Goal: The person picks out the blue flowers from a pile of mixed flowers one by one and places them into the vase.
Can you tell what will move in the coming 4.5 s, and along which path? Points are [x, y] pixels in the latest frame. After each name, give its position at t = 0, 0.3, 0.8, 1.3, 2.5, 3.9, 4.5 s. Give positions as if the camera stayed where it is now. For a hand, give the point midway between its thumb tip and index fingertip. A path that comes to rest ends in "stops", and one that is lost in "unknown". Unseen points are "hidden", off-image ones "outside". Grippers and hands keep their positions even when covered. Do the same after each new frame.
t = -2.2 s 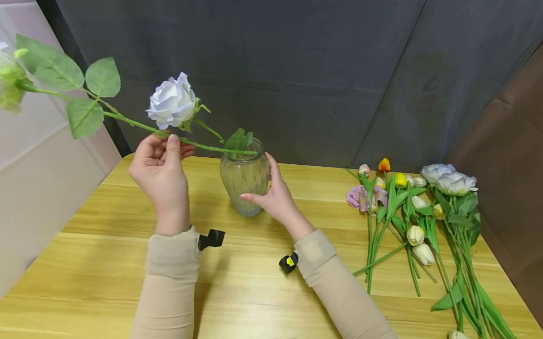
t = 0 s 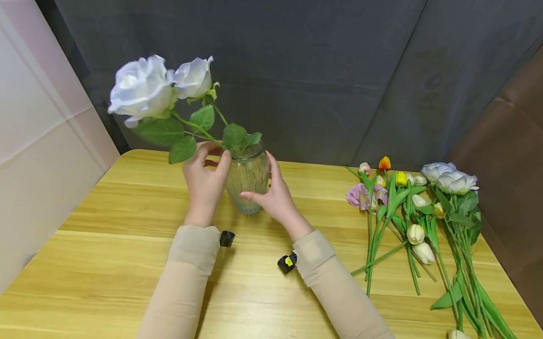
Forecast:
pale blue rose with broad leaves: [174, 118] [191, 129] [187, 127] stops
right hand: [243, 170] [243, 170] [244, 171] [244, 170] [271, 186] [398, 203] [445, 222]

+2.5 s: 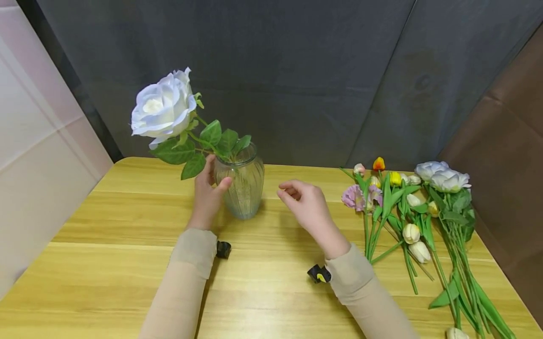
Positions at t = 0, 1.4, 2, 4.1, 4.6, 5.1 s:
pale blue rose with full bloom: [455, 207] [455, 207] [455, 207] hidden hidden [438, 199]
right hand: [267, 189] [392, 203] [440, 220] unknown

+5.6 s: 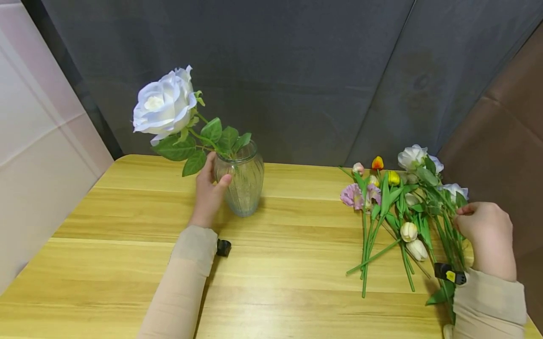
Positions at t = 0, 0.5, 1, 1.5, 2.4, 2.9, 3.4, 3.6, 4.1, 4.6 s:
pale blue rose with full bloom: [429, 185] [421, 176] [410, 170] [395, 165] [377, 160] [371, 155] [366, 157] [362, 155] [350, 158] [332, 164]
left hand: [213, 159] [214, 159] [213, 158] [212, 160] [213, 161] [218, 164] [213, 195] [220, 206] [255, 203] [283, 201]
right hand: [444, 216] [433, 208] [418, 203] [405, 196] [387, 191] [382, 189] [379, 188] [376, 187] [365, 188] [350, 194]

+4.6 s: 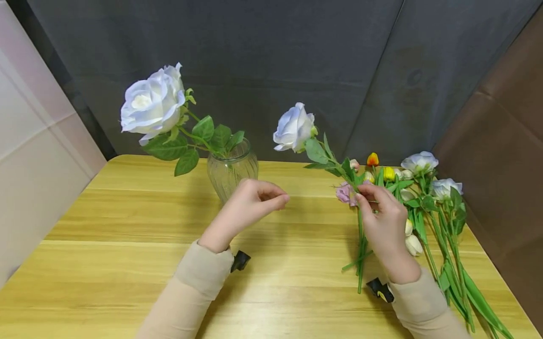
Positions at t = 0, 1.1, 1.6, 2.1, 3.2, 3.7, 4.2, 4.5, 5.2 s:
pale blue rose with full bloom: [326, 161] [289, 182] [288, 183] [277, 172] [217, 138] [166, 125] [126, 126] [104, 125] [72, 130]
left hand: [277, 199] [301, 201] [300, 203] [292, 196] [245, 165] [207, 152] [178, 140] [159, 137] [132, 133]
right hand: [344, 191] [313, 208] [308, 213] [303, 214] [306, 210] [300, 207] [275, 196] [265, 187] [242, 171]

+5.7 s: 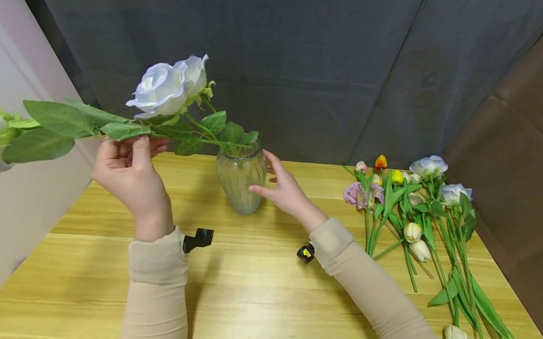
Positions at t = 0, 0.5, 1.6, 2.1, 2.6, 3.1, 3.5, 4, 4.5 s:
pale blue rose with full bloom: [72, 126] [95, 121] [167, 122] [174, 125] stops
left hand: [134, 130] [153, 129] [203, 147] [210, 149] [210, 149] [212, 152] [216, 156] stops

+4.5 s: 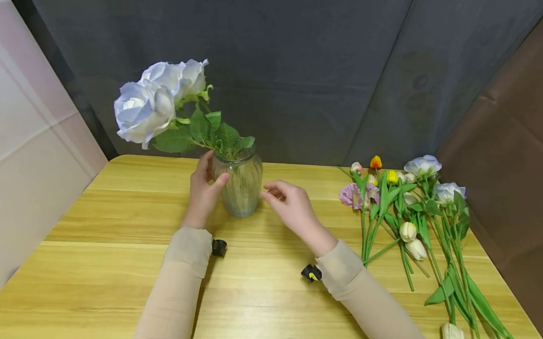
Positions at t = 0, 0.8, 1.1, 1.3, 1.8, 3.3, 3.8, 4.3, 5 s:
pale blue rose with slender stem: [428, 191] [428, 191] [428, 191] [428, 191] [428, 191] [428, 191] hidden hidden [408, 170]
right hand: [252, 189] [295, 189] [312, 188] [326, 186] [358, 185] unknown

